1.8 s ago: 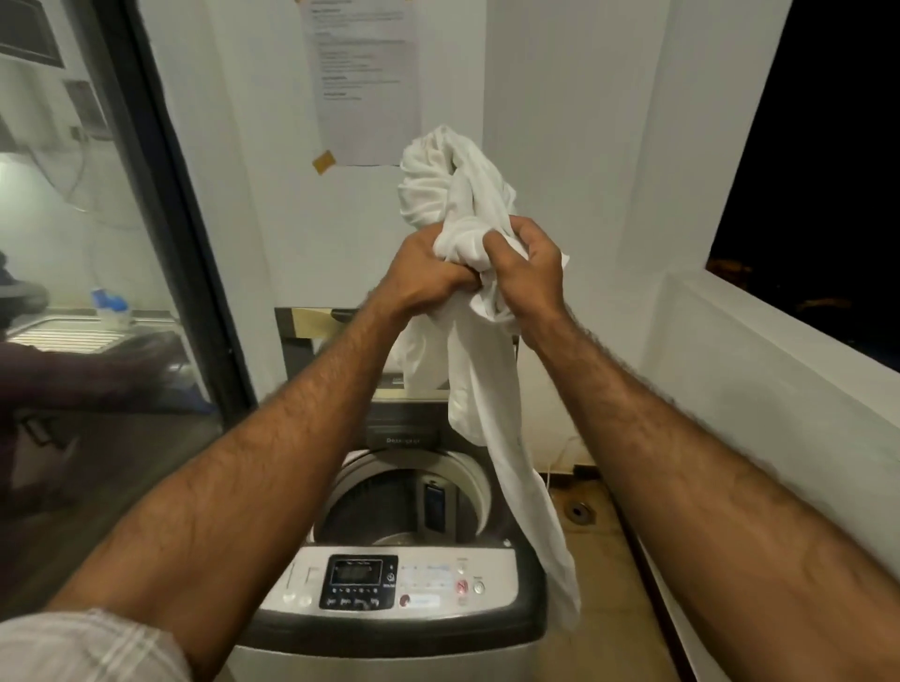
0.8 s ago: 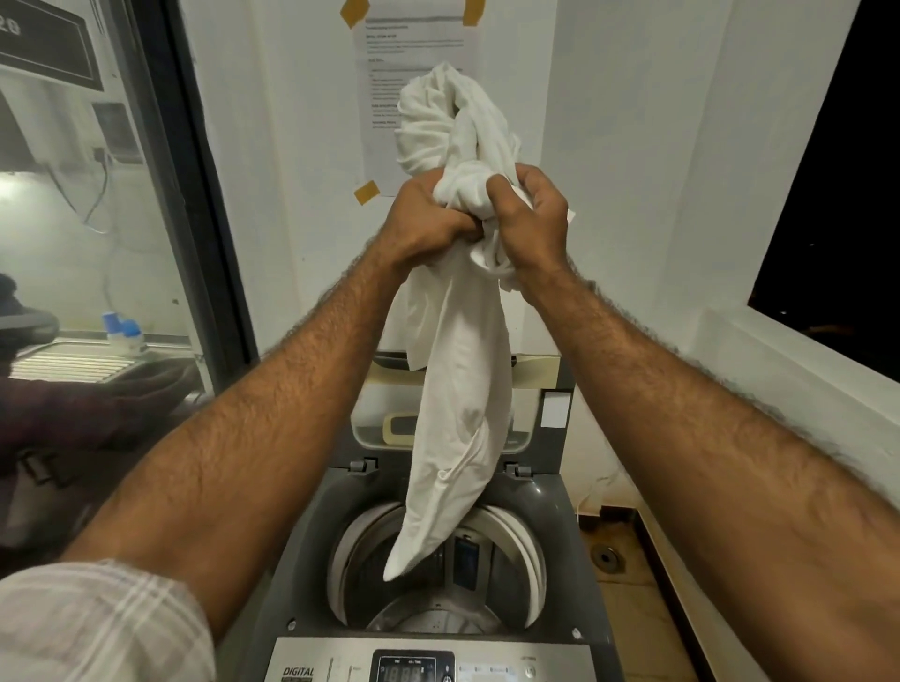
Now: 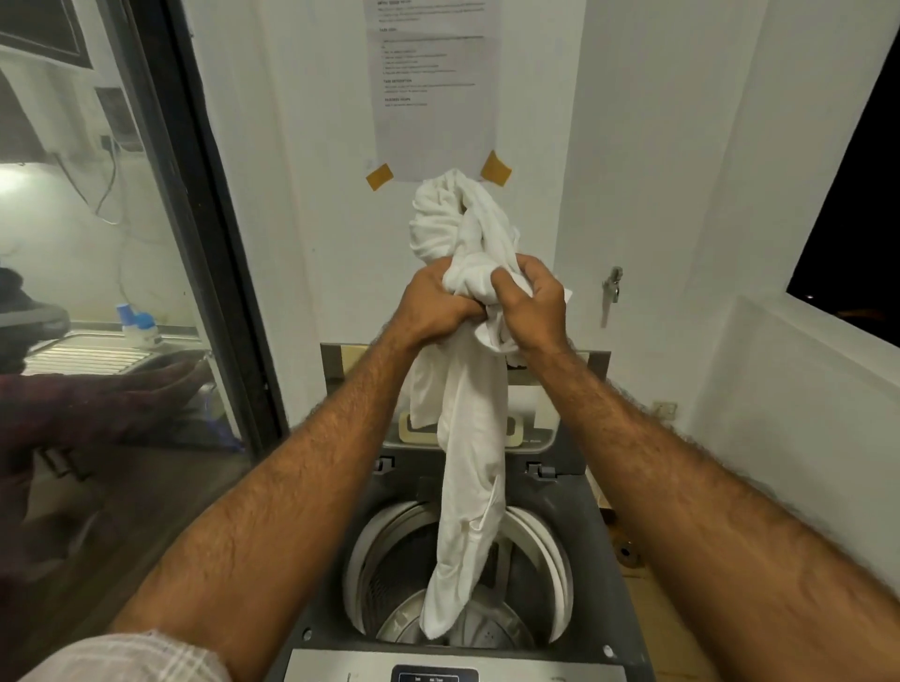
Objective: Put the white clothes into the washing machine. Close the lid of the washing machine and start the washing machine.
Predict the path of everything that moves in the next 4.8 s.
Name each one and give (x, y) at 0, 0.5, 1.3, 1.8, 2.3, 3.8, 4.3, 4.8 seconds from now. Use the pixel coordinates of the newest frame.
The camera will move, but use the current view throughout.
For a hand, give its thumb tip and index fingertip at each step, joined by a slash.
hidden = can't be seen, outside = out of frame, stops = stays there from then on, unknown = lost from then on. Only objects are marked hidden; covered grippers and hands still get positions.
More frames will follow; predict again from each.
white garment: (467, 359) (465, 427) (462, 531) (443, 599) (443, 599) hidden hidden hidden
washing machine lid: (457, 401) (457, 401) (457, 401) (457, 401) (461, 398) (461, 524) (458, 533) (459, 537)
left hand: (482, 320)/(480, 282) (477, 442)/(469, 401) (471, 556)/(445, 511) (462, 433)/(457, 426) (447, 375)/(443, 362) (447, 605)/(443, 605) (442, 596)/(448, 592) (498, 619)/(493, 590)
right hand: (490, 278)/(502, 266) (481, 412)/(491, 398) (480, 542)/(489, 521) (486, 470)/(490, 460) (488, 380)/(487, 358) (481, 607)/(485, 605) (495, 609)/(484, 599) (523, 657)/(523, 594)

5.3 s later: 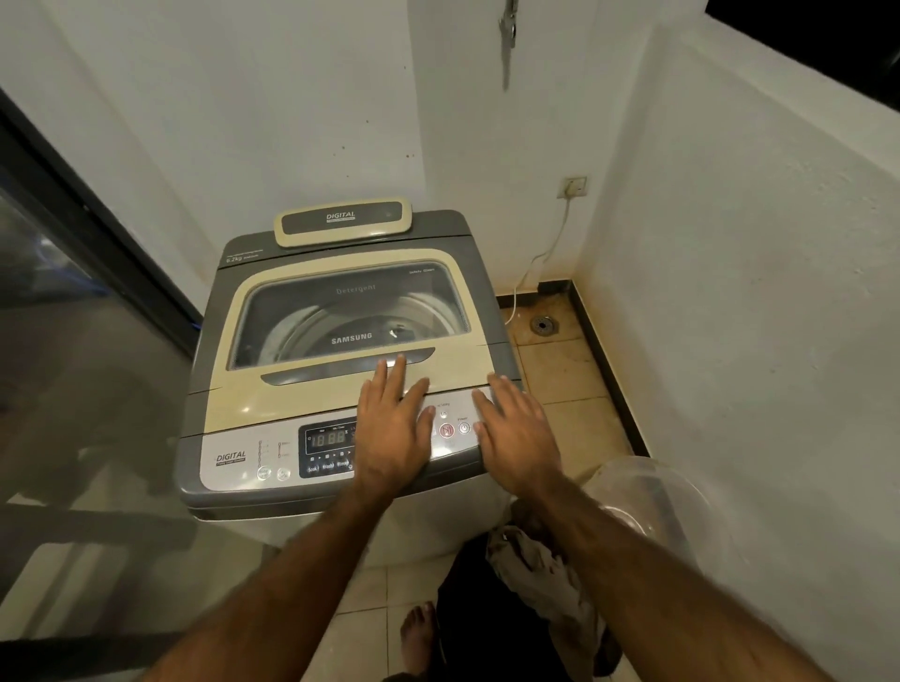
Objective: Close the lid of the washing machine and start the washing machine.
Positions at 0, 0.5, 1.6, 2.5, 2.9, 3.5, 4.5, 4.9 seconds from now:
left hand: (430, 407)/(422, 384) (398, 408)/(394, 378) (346, 372)/(337, 366) stops
right hand: (474, 422)/(478, 387) (479, 472)/(483, 432) (458, 451)/(469, 429) (452, 425)/(465, 413) (447, 418)/(467, 392) (444, 414)/(465, 385) (385, 442)/(461, 377) (383, 444)/(460, 377)

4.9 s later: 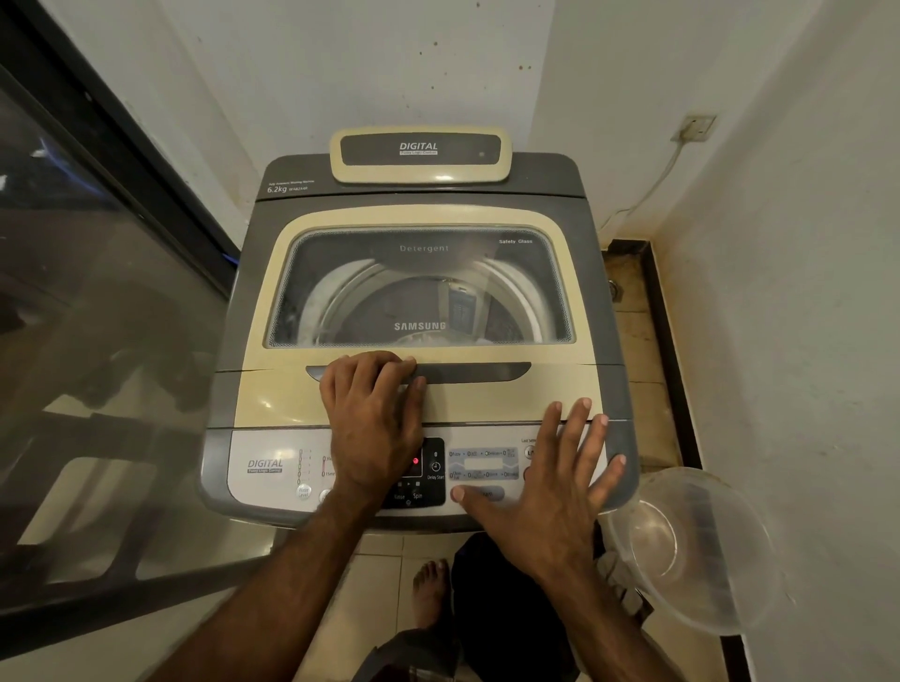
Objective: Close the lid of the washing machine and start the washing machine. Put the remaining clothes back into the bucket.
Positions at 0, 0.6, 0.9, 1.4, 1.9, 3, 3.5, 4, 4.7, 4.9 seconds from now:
left hand: (420, 381)/(407, 370) (419, 381)/(407, 370) (419, 381)/(407, 370) (420, 381)/(406, 369) (421, 381)/(407, 371) (421, 382)/(407, 371) (428, 384)/(411, 371) (641, 583)/(643, 548) (597, 594)/(597, 573) (583, 595)/(584, 575)
right hand: (454, 486)/(559, 407) (456, 477)/(556, 407) (455, 480)/(557, 407) (456, 479)/(557, 406) (456, 482)/(557, 407) (562, 463)/(592, 411) (572, 473)/(603, 422) (669, 585)/(683, 544) (653, 634)/(663, 613) (626, 622)/(634, 605)

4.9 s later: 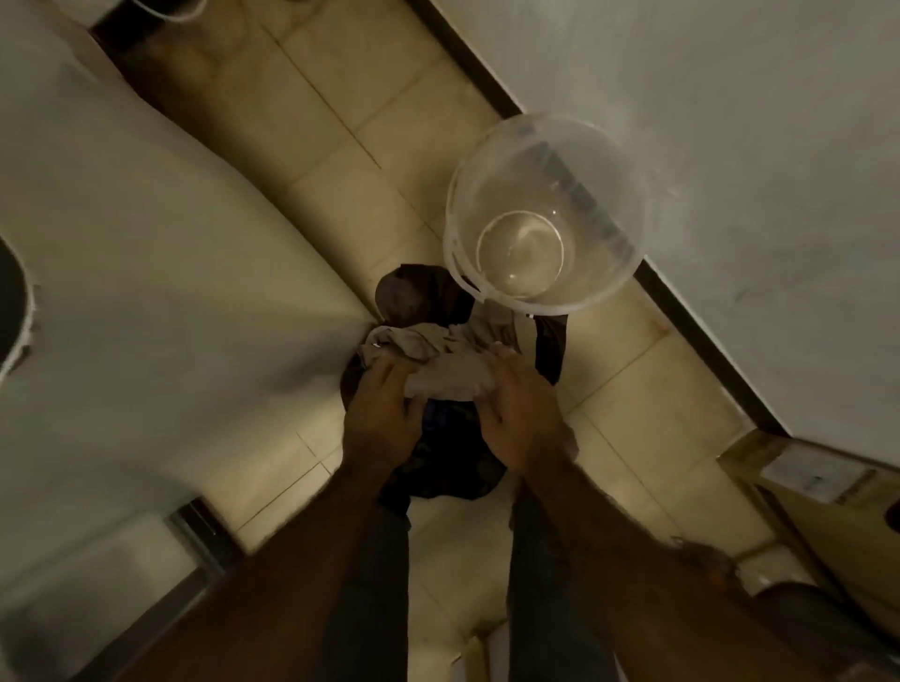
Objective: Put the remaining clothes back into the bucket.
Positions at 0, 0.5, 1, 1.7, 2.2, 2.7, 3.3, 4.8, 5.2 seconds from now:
beige garment: (450, 360) (454, 358) (469, 354) (478, 375) (481, 398) (507, 336) (528, 248) stops
navy and light blue clothes bundle: hidden hidden (434, 347) (434, 347) (434, 347) (434, 347) (449, 365) (487, 417) (486, 418)
left hand: (423, 394)/(414, 370) (438, 391)/(434, 340) (450, 355)/(452, 354) (471, 327)/(490, 336) (478, 331)/(484, 348) (481, 257)/(497, 278) (452, 378)/(442, 363) (479, 375)/(482, 386) (464, 343)/(468, 360)
right hand: (478, 386)/(486, 354) (458, 403)/(475, 348) (457, 375)/(489, 336) (491, 334)/(490, 342) (486, 356)/(482, 364) (514, 298)/(520, 296) (534, 314)/(526, 324) (521, 366)/(529, 366) unknown

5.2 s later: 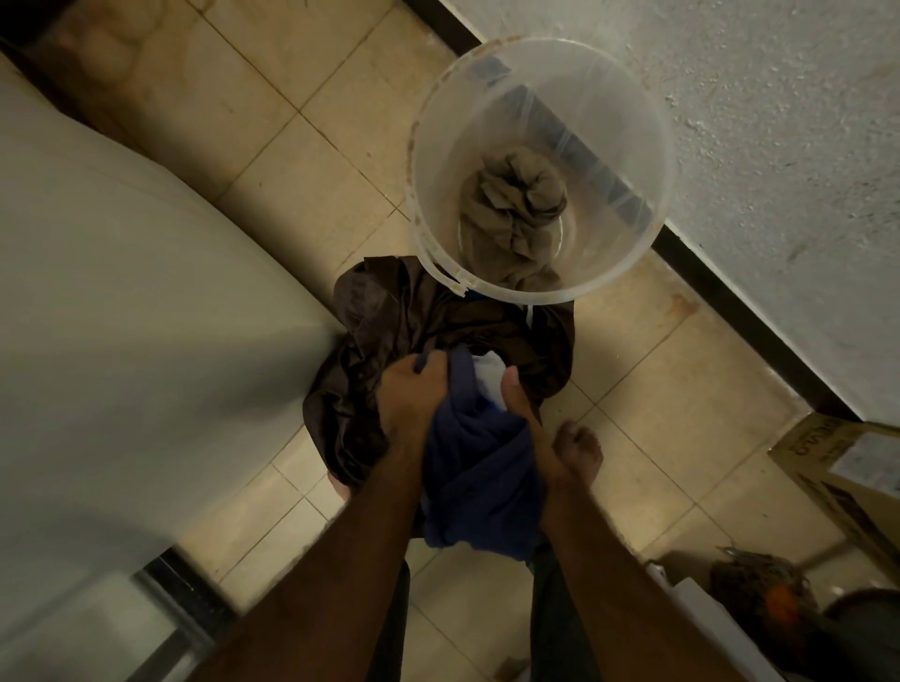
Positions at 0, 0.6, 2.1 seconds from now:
navy and light blue clothes bundle: (478, 450) (556, 235) (513, 203)
dark brown eyelet curtain: (401, 337) (431, 399) (439, 394)
left hand: (441, 351)/(448, 373) (415, 357)/(415, 396) (437, 388)/(448, 387)

